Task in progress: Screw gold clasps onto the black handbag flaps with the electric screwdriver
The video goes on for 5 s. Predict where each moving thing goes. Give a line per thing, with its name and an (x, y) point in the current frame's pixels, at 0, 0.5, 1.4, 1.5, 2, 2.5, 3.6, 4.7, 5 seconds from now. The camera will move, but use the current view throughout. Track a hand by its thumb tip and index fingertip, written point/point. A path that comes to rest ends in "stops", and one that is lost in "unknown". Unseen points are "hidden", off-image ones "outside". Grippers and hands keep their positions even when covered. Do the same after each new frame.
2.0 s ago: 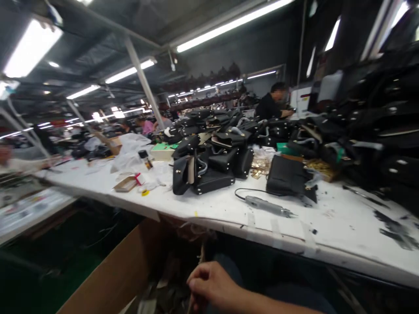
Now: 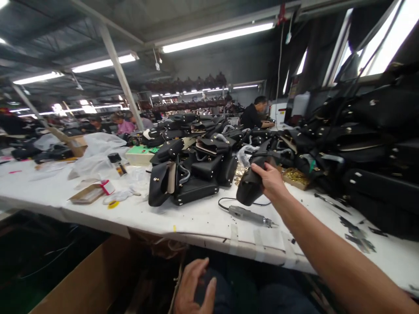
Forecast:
black handbag: (255, 181) (214, 273) (238, 302) (237, 294) (238, 279) (246, 272) (243, 237) (240, 273) (238, 275)
gold clasp frame: hidden hidden hidden hidden hidden hidden (239, 180) (236, 215) (235, 225)
left hand: (214, 276)/(209, 262) (200, 277)/(192, 248) (221, 258)/(214, 232) (230, 256)/(232, 240) (233, 248)/(238, 244) (233, 240)/(230, 251) (233, 232)/(234, 232) stops
right hand: (251, 165)/(253, 164) (217, 284)/(215, 286) (244, 254)/(238, 253) (245, 253)/(238, 252) (237, 246)/(241, 250) (309, 276)/(300, 269) (241, 182)/(242, 183) (236, 215)/(237, 212) (238, 225)/(236, 225)

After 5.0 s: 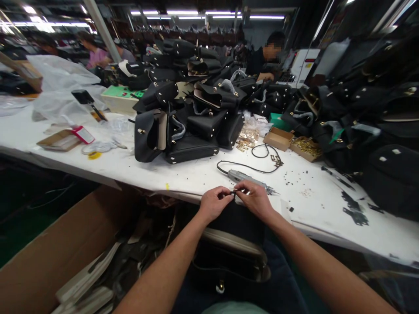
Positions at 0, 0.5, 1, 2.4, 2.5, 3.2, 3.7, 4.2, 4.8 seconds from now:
right hand: (236, 191)/(234, 191) (236, 192)/(232, 191) (236, 194)/(231, 193) (235, 191)/(231, 192) (238, 195)/(231, 191) (237, 200)/(231, 192) stops

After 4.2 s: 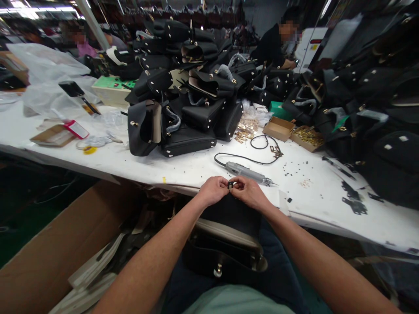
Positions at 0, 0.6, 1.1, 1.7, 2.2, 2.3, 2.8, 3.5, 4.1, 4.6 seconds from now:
black handbag: (227, 231) (226, 232) (227, 232) (228, 232) (236, 240) (235, 240) (235, 241) (227, 236) stops

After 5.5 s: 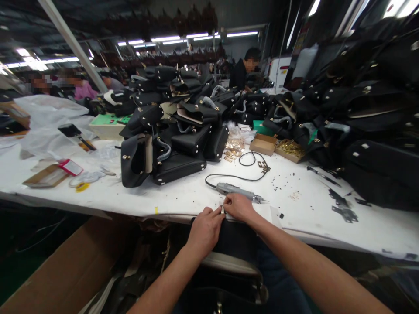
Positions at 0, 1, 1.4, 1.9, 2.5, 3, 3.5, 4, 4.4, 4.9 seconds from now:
black handbag: (229, 260) (233, 246) (231, 243) (232, 237) (231, 233) (231, 237) (233, 235) (228, 259) stops
gold clasp backing plate: hidden hidden hidden hidden hidden hidden (263, 166) (235, 185) (222, 207) (221, 209)
right hand: (226, 205)/(225, 206) (226, 204)/(224, 204) (235, 196)/(232, 196) (263, 164)/(262, 160) (246, 158)/(245, 155) (251, 152)/(250, 153) (258, 164)/(260, 164) (236, 181)/(238, 182) (223, 203)/(224, 203) (222, 207)/(222, 209)

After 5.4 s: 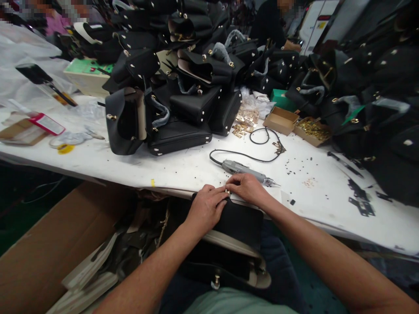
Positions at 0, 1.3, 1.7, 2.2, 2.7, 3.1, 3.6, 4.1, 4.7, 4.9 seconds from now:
black handbag: (232, 239) (231, 237) (229, 238) (233, 225) (233, 228) (234, 229) (234, 230) (231, 236) (230, 242) (231, 242)
gray electric screwdriver: (246, 172) (246, 172) (246, 172) (248, 165) (376, 145) (364, 155) (362, 153) (306, 166) (349, 165) (331, 175)
right hand: (228, 186)/(226, 189) (230, 184)/(229, 187) (236, 180)/(233, 181) (248, 171)/(249, 166) (354, 140)/(351, 145) (346, 149)/(343, 155) (343, 148)/(341, 154) (292, 167)/(296, 171) (330, 160)/(329, 163) (318, 171)/(317, 174)

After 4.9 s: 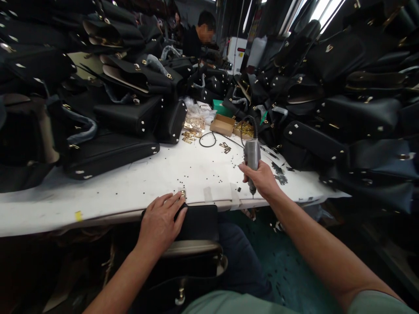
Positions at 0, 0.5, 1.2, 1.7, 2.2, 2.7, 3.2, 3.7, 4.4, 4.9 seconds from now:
gray electric screwdriver: (252, 163) (274, 147) (265, 147) (265, 147) (243, 150) (200, 162) (191, 165) (192, 164) stops
right hand: (243, 162)/(246, 165) (262, 144)/(265, 147) (255, 142)/(258, 147) (254, 142)/(258, 146) (233, 143)/(236, 147) (188, 159)/(195, 163) (177, 163)/(185, 168) (179, 163)/(187, 167) (177, 166)/(183, 170) (179, 168)/(185, 171)

